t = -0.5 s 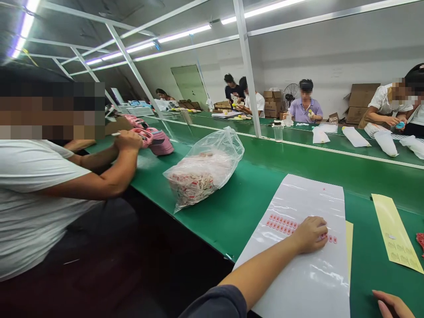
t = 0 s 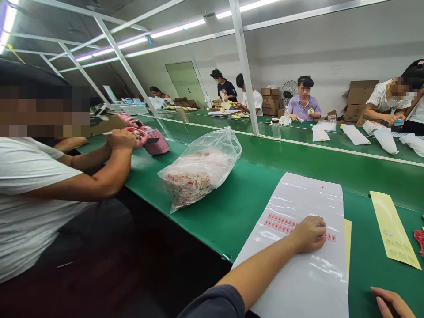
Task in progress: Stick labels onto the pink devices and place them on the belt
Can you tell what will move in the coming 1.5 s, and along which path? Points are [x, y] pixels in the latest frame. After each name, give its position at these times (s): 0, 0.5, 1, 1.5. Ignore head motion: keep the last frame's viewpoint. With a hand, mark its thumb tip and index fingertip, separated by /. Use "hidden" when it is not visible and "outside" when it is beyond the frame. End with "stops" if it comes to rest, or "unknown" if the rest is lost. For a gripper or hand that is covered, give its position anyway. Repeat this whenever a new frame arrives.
left hand: [324, 239]/[322, 240] [324, 236]/[324, 235] [322, 234]/[323, 237] [325, 228]/[324, 230]

